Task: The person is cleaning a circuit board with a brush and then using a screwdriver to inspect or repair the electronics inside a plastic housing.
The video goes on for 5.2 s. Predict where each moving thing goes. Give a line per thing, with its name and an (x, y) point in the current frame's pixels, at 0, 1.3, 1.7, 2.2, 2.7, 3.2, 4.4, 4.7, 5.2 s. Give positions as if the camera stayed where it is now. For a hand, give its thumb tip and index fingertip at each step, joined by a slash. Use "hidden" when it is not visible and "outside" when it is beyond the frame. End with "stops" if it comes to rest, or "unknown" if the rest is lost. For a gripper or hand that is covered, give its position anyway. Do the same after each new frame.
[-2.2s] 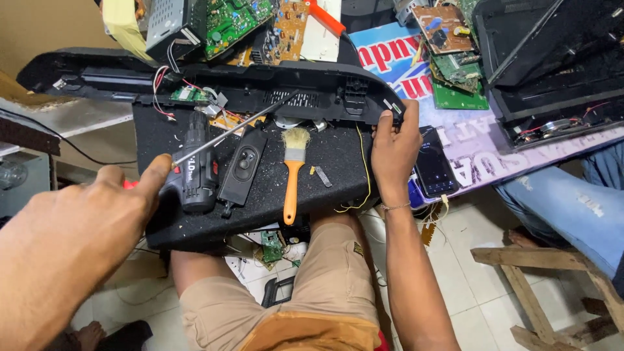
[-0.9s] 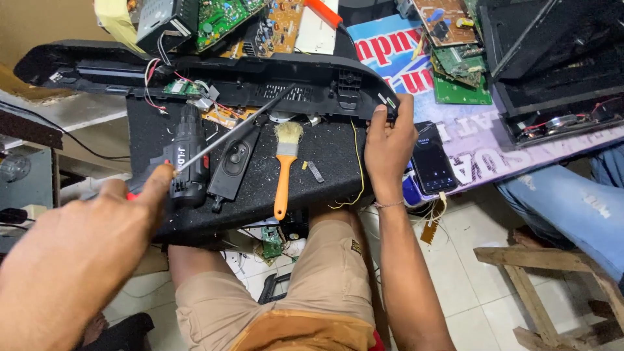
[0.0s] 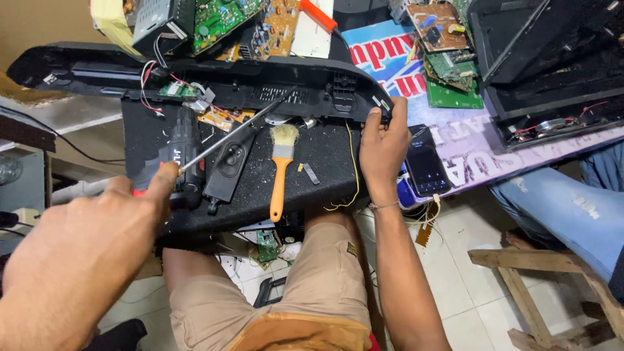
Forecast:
red and black handled screwdriver: (181, 170) (212, 282) (231, 255) (243, 223) (242, 229) (246, 212) (255, 211) stops
left hand: (132, 222)/(163, 169) (207, 299)/(223, 315) (224, 274)/(243, 282) (234, 237)/(261, 240) (229, 255)/(251, 253) (227, 222)/(269, 223) (216, 228)/(254, 232) (219, 230)/(253, 232) (223, 231)/(250, 237)

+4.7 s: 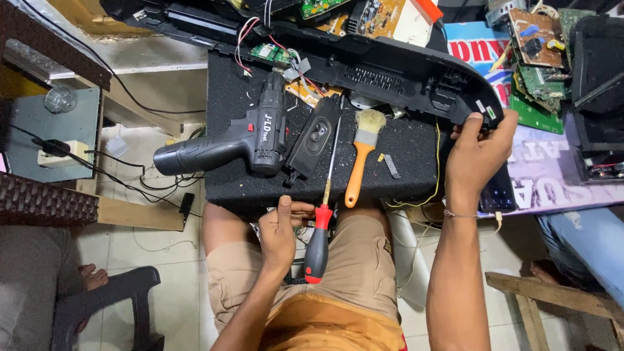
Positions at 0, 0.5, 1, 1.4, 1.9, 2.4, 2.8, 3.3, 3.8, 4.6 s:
orange-handled paintbrush: (363, 156) (363, 156) (363, 156) (363, 156) (367, 152) (365, 102) (374, 83) (411, 124) (442, 117) (473, 123)
long black plastic housing: (308, 51) (311, 52) (312, 50) (316, 48) (336, 49) (338, 50) (334, 48) (329, 44) (325, 44) (340, 45)
left hand: (284, 199)/(312, 208) (283, 201)/(304, 213) (284, 226)/(286, 221) (276, 222)/(286, 209) (372, 191)/(353, 171) (362, 120)/(343, 122) (370, 103)/(372, 81) (399, 150)/(412, 125) (441, 139)/(439, 117) (477, 138)/(451, 141)
right hand: (480, 116)/(485, 116) (481, 117)/(486, 114) (483, 116)/(492, 105) (484, 115)/(489, 113) (488, 118)/(489, 117) (488, 119)/(490, 118) (488, 118)/(489, 114) (487, 118)/(488, 113) (491, 118)/(485, 114) (500, 118)/(486, 118)

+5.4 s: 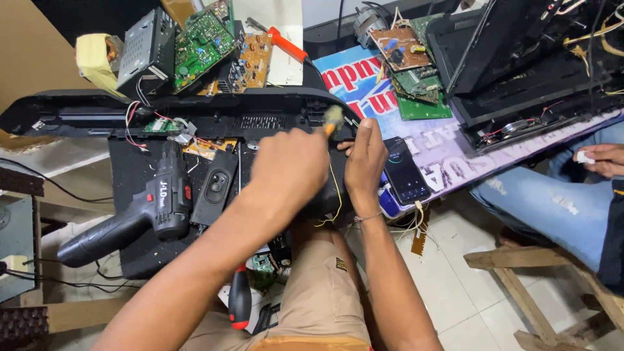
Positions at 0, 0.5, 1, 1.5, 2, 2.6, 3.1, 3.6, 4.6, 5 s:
orange-handled paintbrush: (327, 131) (319, 146) (288, 196) (263, 185) (306, 156) (308, 147) (288, 184) (223, 238) (263, 261) (258, 248)
left hand: (319, 149)/(316, 145) (303, 163)/(308, 152) (279, 215)/(286, 195) (253, 211)/(259, 180) (297, 176)/(303, 158) (296, 159)/(306, 148) (276, 197)/(295, 177) (207, 266)/(228, 242) (254, 286)/(264, 258) (243, 265)/(260, 238)
right hand: (368, 122)/(350, 139) (373, 122)/(348, 132) (368, 124)/(352, 138) (366, 124)/(352, 139) (367, 123)/(349, 139) (368, 123)/(348, 137) (366, 123)/(353, 142) (359, 129)/(359, 120) (296, 216)/(297, 201) (297, 210)/(293, 198)

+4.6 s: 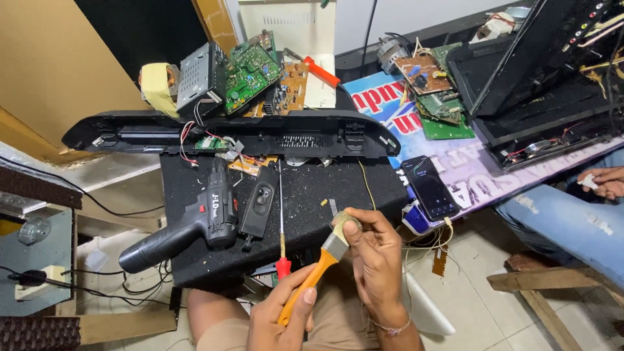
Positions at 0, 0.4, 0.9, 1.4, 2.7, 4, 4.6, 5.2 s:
orange-handled paintbrush: (320, 267) (318, 254) (292, 241) (265, 169) (311, 159) (312, 135) (299, 143) (317, 152)
left hand: (312, 291)/(316, 265) (305, 269)/(315, 246) (294, 251)/(294, 228) (275, 180)/(271, 165) (316, 170)/(323, 157) (313, 132)/(320, 128) (291, 140)/(301, 137) (310, 147)/(320, 146)
right hand: (349, 225)/(348, 211) (350, 220)/(343, 209) (337, 215)/(332, 208) (396, 156)/(428, 145) (387, 151)/(397, 136) (386, 134)/(384, 126) stops

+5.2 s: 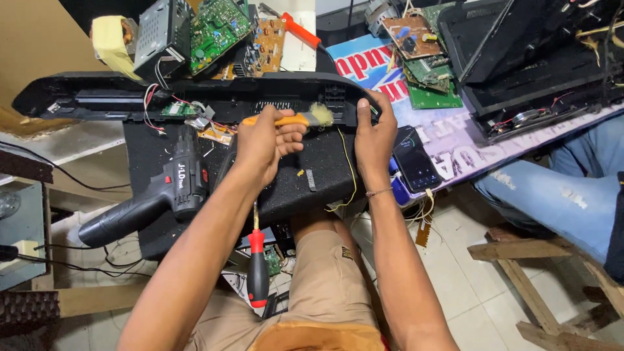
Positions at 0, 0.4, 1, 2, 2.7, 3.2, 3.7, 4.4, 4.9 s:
orange-handled paintbrush: (290, 120) (291, 121) (326, 132) (311, 112) (344, 126) (354, 120) (353, 120) (349, 137) (330, 127)
left hand: (281, 114)/(293, 114) (281, 113)/(294, 114) (335, 128)/(335, 131) (313, 118)/(326, 110) (352, 126)/(351, 130) (358, 119)/(352, 121) (364, 122)/(369, 122) (358, 149)/(366, 144) (339, 133)/(347, 127)
right hand: (364, 99)/(361, 90) (373, 91)/(356, 87) (380, 97)/(365, 102) (380, 102)/(362, 100) (381, 100)/(359, 103) (378, 105)/(361, 117) (380, 100)/(359, 113) (381, 106)/(359, 112) (381, 103)/(358, 105)

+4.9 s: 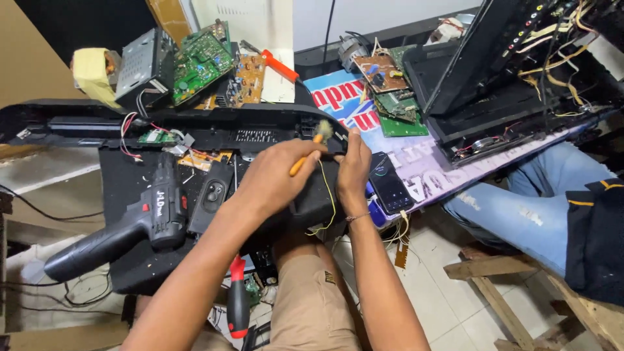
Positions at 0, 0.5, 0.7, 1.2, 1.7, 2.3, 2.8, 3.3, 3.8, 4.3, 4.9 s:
orange-handled paintbrush: (310, 150) (303, 150) (317, 139) (321, 128) (321, 102) (303, 148) (290, 147) (270, 134) (267, 144) (284, 188) (276, 196)
long black plastic housing: (181, 126) (183, 122) (186, 121) (189, 124) (195, 123) (189, 123) (190, 124) (187, 122) (185, 121) stops
left hand: (318, 156)/(326, 151) (314, 144)/(323, 154) (326, 129)/(328, 138) (336, 126)/(335, 131) (337, 101)/(334, 134) (309, 143)/(303, 150) (310, 137)/(307, 155) (268, 116)/(280, 130) (260, 125)/(274, 138) (294, 215)/(296, 198) (254, 256)/(239, 236)

